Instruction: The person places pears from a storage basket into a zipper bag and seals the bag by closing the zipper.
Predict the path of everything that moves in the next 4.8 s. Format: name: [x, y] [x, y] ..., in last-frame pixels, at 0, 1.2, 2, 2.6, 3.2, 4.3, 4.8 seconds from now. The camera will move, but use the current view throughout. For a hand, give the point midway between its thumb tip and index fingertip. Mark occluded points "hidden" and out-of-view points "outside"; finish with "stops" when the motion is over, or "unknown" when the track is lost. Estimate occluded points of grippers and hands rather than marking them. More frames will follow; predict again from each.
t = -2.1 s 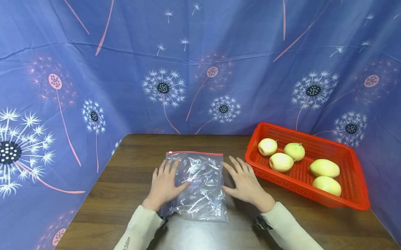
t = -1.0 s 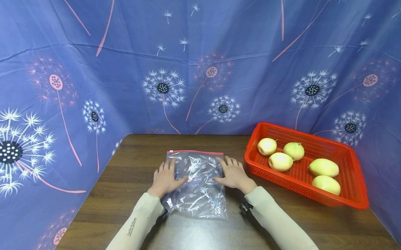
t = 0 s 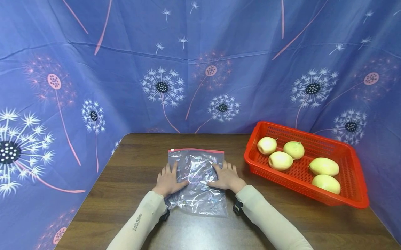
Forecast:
clear zipper bag with red seal: [197, 182] [195, 176] [193, 174] [195, 176] [197, 178] stops
left hand: [185, 173] [182, 169] [183, 167] [183, 171] [182, 169] [205, 163] [207, 162]
right hand: [213, 175] [214, 165] [225, 144] [223, 151] [222, 159] [219, 159] [218, 157]

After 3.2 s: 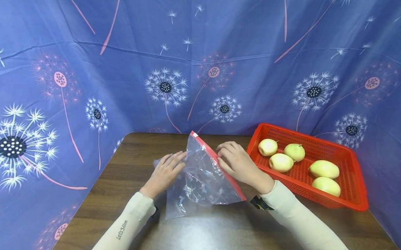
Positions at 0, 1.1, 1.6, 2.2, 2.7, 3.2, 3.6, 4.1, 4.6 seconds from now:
clear zipper bag with red seal: [198, 178] [200, 178] [199, 178] [201, 175] [203, 176] [205, 174] [202, 172] stops
left hand: [184, 168] [207, 162] [209, 162] [203, 171] [205, 181] [198, 178] [192, 174] [191, 170] [197, 167]
right hand: [223, 159] [221, 158] [220, 157] [226, 150] [233, 144] [240, 143] [245, 146] [247, 149] [240, 153]

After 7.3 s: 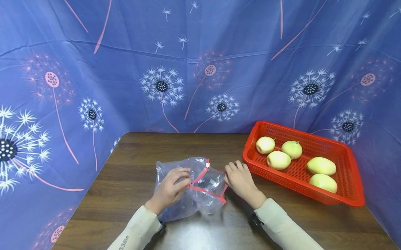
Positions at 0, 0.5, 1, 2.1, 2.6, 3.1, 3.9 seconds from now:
clear zipper bag with red seal: [191, 189] [191, 186] [191, 186] [188, 182] [185, 182] [184, 182] [181, 182]
right hand: [232, 174] [233, 173] [233, 172] [228, 174] [228, 172] [234, 168] [254, 154]

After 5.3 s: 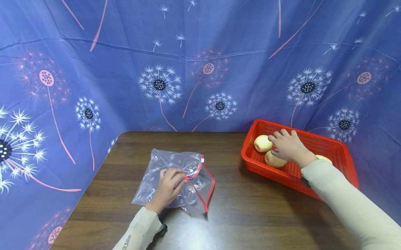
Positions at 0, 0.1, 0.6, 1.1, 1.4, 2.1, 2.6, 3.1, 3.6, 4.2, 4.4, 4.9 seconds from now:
pale yellow pear: [276, 159] [276, 159] [276, 159] [276, 159] [276, 159] [274, 158] [275, 158] [278, 155] [281, 151] [283, 147] [282, 147] [277, 152]
right hand: [276, 147] [278, 147] [282, 152] [283, 157] [282, 158] [278, 159] [279, 159] [281, 156] [287, 151] [288, 150] [288, 150] [283, 154]

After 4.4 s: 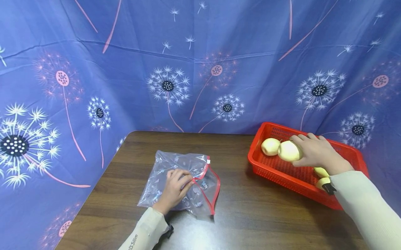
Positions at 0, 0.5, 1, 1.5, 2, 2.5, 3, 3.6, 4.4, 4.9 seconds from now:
pale yellow pear: [289, 151] [284, 156] [277, 162] [266, 168] [252, 177] [238, 185] [228, 186] [219, 186] [207, 188] [205, 189]
right hand: [296, 154] [291, 158] [284, 163] [274, 170] [259, 179] [243, 188] [232, 189] [222, 190] [209, 188] [209, 189]

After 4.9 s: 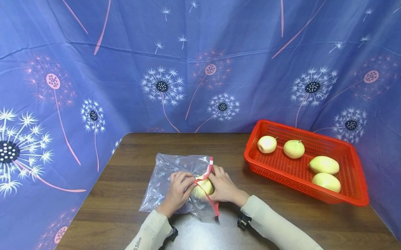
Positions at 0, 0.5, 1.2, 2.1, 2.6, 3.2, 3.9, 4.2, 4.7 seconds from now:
right hand: [206, 189] [211, 189] [222, 183] [238, 165] [252, 152] [264, 144] [269, 141] [270, 142] [275, 144]

